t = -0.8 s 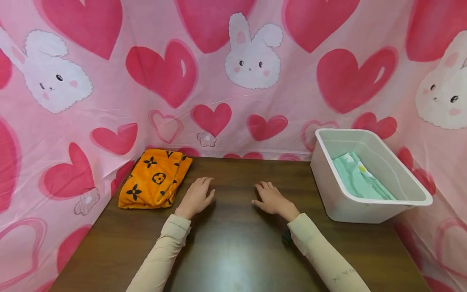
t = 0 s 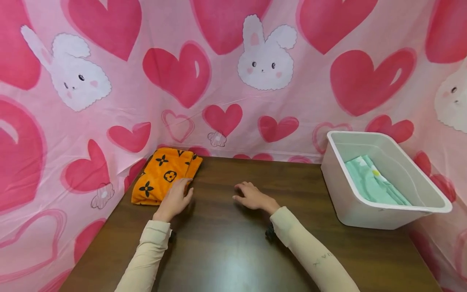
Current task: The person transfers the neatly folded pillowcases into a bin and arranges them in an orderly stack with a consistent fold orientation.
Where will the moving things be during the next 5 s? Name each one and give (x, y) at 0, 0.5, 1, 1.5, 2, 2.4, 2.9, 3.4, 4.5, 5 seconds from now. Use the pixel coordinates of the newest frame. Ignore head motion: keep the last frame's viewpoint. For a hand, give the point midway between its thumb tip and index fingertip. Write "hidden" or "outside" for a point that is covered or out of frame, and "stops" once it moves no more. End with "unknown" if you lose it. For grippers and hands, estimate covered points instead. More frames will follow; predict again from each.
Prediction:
folded orange patterned pillowcase: (167, 176) (167, 176) (168, 175) (167, 176) (171, 178) (179, 184) (180, 185) (180, 185) (181, 189) (182, 191)
left hand: (192, 186) (177, 179) (150, 168) (143, 170) (148, 176) (157, 182) (158, 181) (162, 183) (165, 183) (167, 185)
right hand: (234, 194) (217, 194) (205, 194) (195, 195) (194, 193) (198, 190) (198, 190) (195, 189) (197, 189) (197, 193)

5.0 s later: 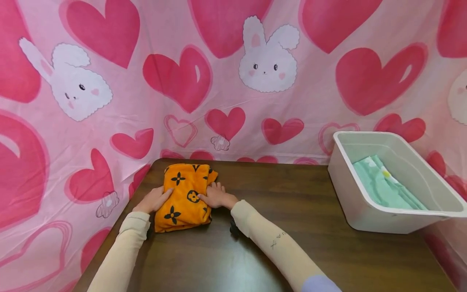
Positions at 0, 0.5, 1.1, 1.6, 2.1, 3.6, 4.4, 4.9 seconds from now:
folded orange patterned pillowcase: (185, 196) (190, 199) (197, 201) (206, 198) (216, 193) (237, 190) (245, 190) (248, 191)
left hand: (170, 191) (173, 194) (182, 195) (187, 194) (197, 191) (217, 186) (226, 184) (227, 184)
right hand: (201, 199) (206, 200) (213, 200) (221, 197) (231, 194) (251, 188) (260, 189) (262, 189)

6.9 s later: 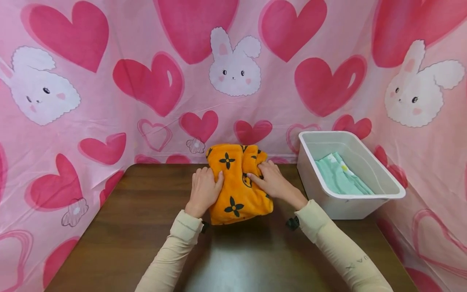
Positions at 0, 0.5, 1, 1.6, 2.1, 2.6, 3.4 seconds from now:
folded orange patterned pillowcase: (238, 183) (246, 181) (254, 173) (264, 170) (278, 166) (292, 160) (331, 148)
left hand: (217, 178) (224, 175) (231, 167) (242, 163) (255, 159) (269, 154) (307, 142)
right hand: (251, 175) (258, 171) (266, 166) (277, 163) (290, 159) (305, 150) (349, 137)

